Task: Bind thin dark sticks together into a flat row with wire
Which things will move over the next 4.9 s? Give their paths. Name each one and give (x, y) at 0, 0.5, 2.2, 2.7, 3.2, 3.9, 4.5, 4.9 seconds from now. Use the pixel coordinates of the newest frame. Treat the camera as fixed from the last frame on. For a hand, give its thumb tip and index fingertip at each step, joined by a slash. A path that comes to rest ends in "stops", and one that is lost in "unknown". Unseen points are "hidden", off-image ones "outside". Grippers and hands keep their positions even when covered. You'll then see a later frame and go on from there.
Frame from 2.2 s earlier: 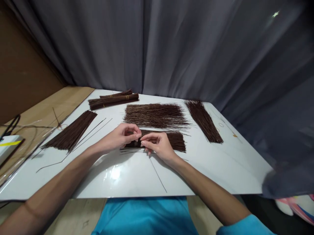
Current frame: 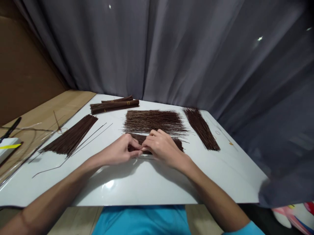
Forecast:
thin dark stick: (142, 154) (143, 152) (141, 139) (140, 135) (144, 135) stops
left hand: (144, 153)/(138, 161) (143, 150)/(136, 159) (138, 146)/(140, 151) (137, 138)/(138, 141) (144, 135)/(143, 138) (142, 139)/(139, 145) (145, 140)/(139, 148) (138, 144)/(138, 148)
right hand: (144, 147)/(146, 150) (143, 145)/(142, 149) (150, 135)/(147, 141) (143, 139)/(141, 142) (147, 137)/(145, 139) (145, 140)/(145, 145) (145, 142)/(148, 143) (146, 140)/(149, 143)

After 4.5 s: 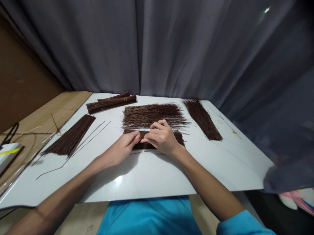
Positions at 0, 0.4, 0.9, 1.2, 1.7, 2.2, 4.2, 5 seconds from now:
thin dark stick: hidden hidden hidden (146, 154) (146, 154) (146, 154) (145, 155) (141, 162)
left hand: (142, 135)/(136, 144) (136, 140)/(135, 144) (133, 136)/(133, 141) (138, 134)/(138, 136) (136, 135)/(132, 143) (137, 135)/(135, 137) (101, 130)/(99, 132) (99, 133)/(101, 134)
right hand: (143, 138)/(146, 138) (143, 136)/(147, 138) (141, 133)/(148, 135) (146, 130)/(153, 132) (145, 134)/(148, 135) (147, 132)/(151, 125) (156, 155)/(157, 156) (162, 145)/(155, 152)

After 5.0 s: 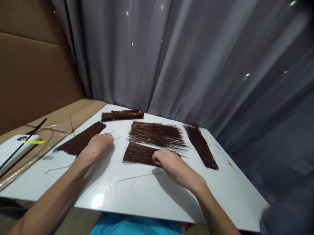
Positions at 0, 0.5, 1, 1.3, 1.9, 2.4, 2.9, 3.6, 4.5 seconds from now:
thin dark stick: (102, 146) (111, 130) (131, 141) (133, 143) (160, 168) (158, 168) (156, 169) (157, 167) (149, 144)
left hand: (108, 140)/(108, 141) (118, 129)/(118, 130) (145, 136)/(143, 140) (146, 138)/(143, 141) (149, 142)/(145, 147) (150, 143)/(146, 146) (149, 145)/(146, 147) (149, 145)/(146, 147) (149, 142)/(144, 142)
right hand: (165, 161)/(160, 166) (160, 137)/(154, 135) (153, 147)/(148, 146) (150, 149)/(145, 148) (147, 149)/(145, 148) (148, 150)/(146, 149) (147, 150)/(145, 149) (147, 148)/(146, 149) (147, 147)/(146, 148)

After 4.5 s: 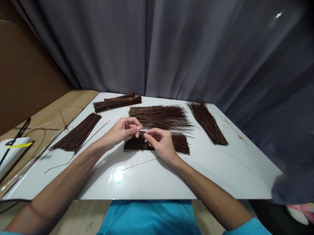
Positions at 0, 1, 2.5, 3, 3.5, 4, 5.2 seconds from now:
thin dark stick: (144, 132) (147, 143) (151, 137) (149, 133) stops
left hand: (144, 128)/(140, 130) (150, 146)/(146, 149) (149, 141)/(147, 148) (147, 133)/(148, 139) (150, 132)/(150, 137) (150, 130)/(147, 139) (149, 129)/(146, 137)
right hand: (144, 134)/(144, 135) (149, 138)/(147, 142) (162, 136)/(157, 141) (153, 137)/(149, 142) (153, 136)/(151, 140) (156, 132)/(154, 134) (151, 133)/(151, 135)

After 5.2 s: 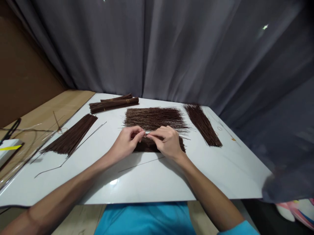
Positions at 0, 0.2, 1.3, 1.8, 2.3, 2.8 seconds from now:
left hand: (146, 131)/(143, 139) (145, 134)/(142, 141) (144, 139)/(142, 144) (140, 141)/(142, 143) (138, 138)/(139, 139) (139, 141)/(139, 144)
right hand: (148, 135)/(148, 137) (148, 136)/(148, 139) (146, 138)/(155, 140) (146, 137)/(154, 140) (145, 141)/(145, 132) (147, 139)/(147, 136)

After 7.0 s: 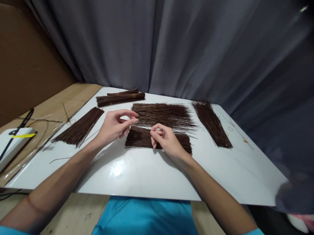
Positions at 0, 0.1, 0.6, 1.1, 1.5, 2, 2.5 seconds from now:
thin dark stick: (120, 127) (127, 129) (162, 158) (162, 157) (162, 156) (162, 156) (162, 159)
left hand: (137, 119)/(137, 116) (141, 123)/(140, 120) (145, 128)/(143, 133) (145, 130)/(144, 132) (146, 131)/(143, 134) (146, 131)/(144, 133) (144, 134)/(143, 135)
right hand: (150, 131)/(152, 134) (149, 132)/(150, 135) (146, 135)/(146, 135) (146, 136)/(145, 135) (146, 135)/(146, 134) (145, 136)/(145, 135) (145, 135)/(144, 136)

